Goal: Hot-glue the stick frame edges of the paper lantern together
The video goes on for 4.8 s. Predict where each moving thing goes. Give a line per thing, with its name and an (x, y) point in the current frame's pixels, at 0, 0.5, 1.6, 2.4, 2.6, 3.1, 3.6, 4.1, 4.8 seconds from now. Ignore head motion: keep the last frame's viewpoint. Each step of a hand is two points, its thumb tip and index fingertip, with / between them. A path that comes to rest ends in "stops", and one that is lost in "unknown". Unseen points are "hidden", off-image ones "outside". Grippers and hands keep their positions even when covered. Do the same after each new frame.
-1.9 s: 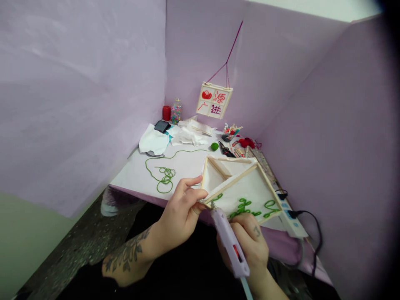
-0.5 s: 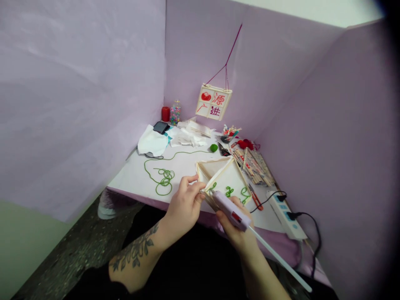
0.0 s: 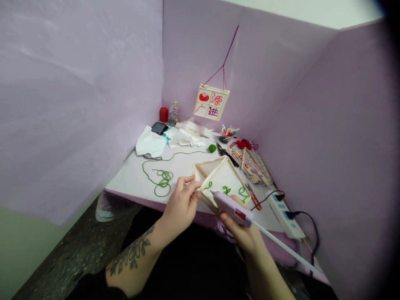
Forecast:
triangular paper lantern with stick frame and green yarn pattern: (220, 181) (219, 180) (216, 149) stops
lilac hot glue gun: (233, 208) (240, 206) (226, 193) (233, 192) stops
short piece of green yarn: hidden hidden (191, 187) (208, 172) (213, 155) (209, 146) stops
left hand: (198, 193)/(201, 186) (196, 191)/(199, 185) (188, 182)/(190, 181) (205, 176)/(206, 178) (200, 159)/(202, 152) (204, 146)/(210, 141) stops
right hand: (220, 213)/(222, 215) (226, 209)/(227, 213) (224, 198)/(224, 192) (209, 171)/(208, 174) (213, 157)/(213, 159) (210, 149)/(210, 150) (211, 147)/(209, 150) (209, 146)/(208, 150) (212, 147)/(209, 150)

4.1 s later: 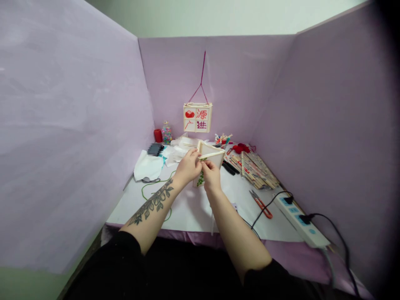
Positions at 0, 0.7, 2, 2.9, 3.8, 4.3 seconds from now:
triangular paper lantern with stick frame and green yarn pattern: (209, 160) (209, 160) (199, 165) (210, 167) (208, 171) (205, 173)
short piece of green yarn: (202, 162) (203, 162) hidden (184, 191) (191, 192) (196, 193)
left hand: (198, 162)/(202, 156) (197, 162)/(203, 156) (184, 156)/(188, 156) (175, 191)/(180, 184) (183, 196)/(186, 188) (183, 196)/(184, 188)

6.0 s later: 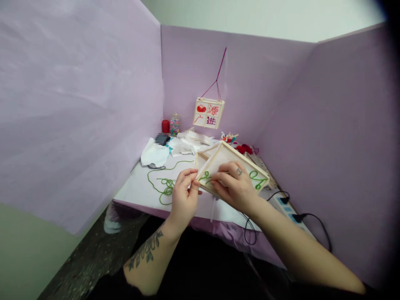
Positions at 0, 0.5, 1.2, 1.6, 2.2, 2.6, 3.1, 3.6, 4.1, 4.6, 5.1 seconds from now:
triangular paper lantern with stick frame and green yarn pattern: (229, 167) (188, 147) (189, 161) (206, 162) (190, 154) (210, 159) (211, 152) stops
lilac hot glue gun: (226, 189) (226, 189) (226, 189) (226, 189) (219, 190) (231, 175) (218, 169) (217, 170) (218, 172) stops
short piece of green yarn: (209, 179) (245, 171) hidden hidden hidden hidden hidden hidden hidden hidden hidden
left hand: (199, 179)/(202, 176) (164, 161)/(167, 156) (170, 160)/(175, 158) (177, 169)/(182, 166) (167, 157)/(171, 154) (188, 157)/(192, 157) (192, 159)/(197, 157) stops
right hand: (214, 180)/(213, 182) (248, 173)/(248, 176) (206, 172)/(205, 174) (188, 194)/(188, 194) (224, 198)/(222, 192) (224, 190)/(219, 188) (212, 179)/(211, 182) stops

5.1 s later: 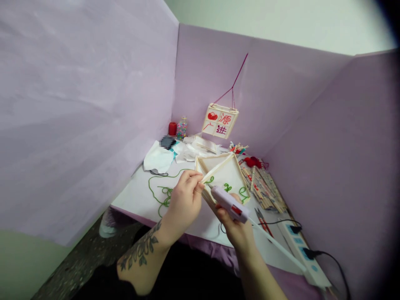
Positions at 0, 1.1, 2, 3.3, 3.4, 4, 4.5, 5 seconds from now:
lilac hot glue gun: (230, 204) (233, 205) (234, 208) (234, 208) (234, 208) (234, 210) (233, 211) (237, 213)

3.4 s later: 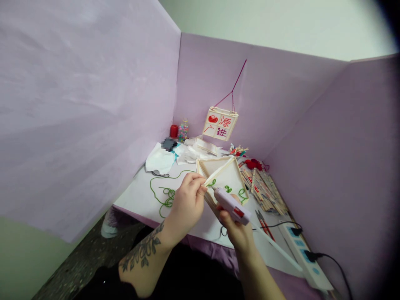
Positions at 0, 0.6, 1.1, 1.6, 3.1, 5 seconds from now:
triangular paper lantern with stick frame and green yarn pattern: (223, 180) (223, 181) (223, 181) (223, 181) (192, 160) (218, 162)
lilac hot glue gun: (233, 207) (233, 208) (231, 210) (236, 212) (268, 213) (249, 203)
left hand: (203, 185)/(208, 183) (203, 185)/(208, 184) (203, 185)/(208, 183) (202, 185)/(208, 183) (180, 154)/(183, 154) unknown
right hand: (221, 210)/(220, 210) (219, 210)/(221, 211) (218, 209)/(220, 214) (220, 210)/(221, 210) (265, 216)/(256, 229) (249, 214)/(261, 209)

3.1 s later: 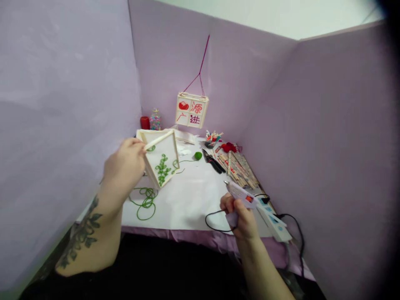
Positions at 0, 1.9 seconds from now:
triangular paper lantern with stick frame and green yarn pattern: (160, 157) (190, 153)
lilac hot glue gun: (240, 196) (223, 189)
right hand: (237, 200)/(231, 212) (223, 200)/(234, 192)

